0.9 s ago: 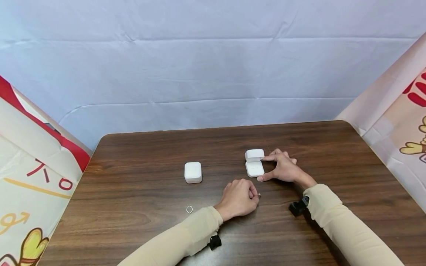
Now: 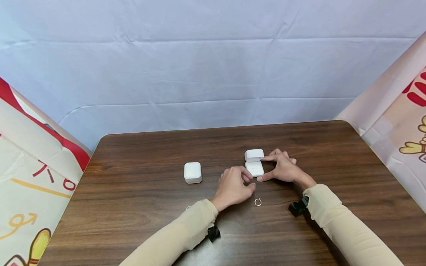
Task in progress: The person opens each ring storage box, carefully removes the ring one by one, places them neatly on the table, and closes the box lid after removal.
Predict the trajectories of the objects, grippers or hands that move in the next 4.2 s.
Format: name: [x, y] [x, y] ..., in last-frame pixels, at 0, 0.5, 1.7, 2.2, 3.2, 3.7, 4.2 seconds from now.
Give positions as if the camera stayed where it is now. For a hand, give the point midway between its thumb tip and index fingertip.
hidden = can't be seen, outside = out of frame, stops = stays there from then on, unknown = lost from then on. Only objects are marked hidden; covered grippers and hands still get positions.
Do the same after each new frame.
left hand: [257, 181] [253, 160] [254, 151] [256, 154] [257, 159] [257, 161] [258, 166]

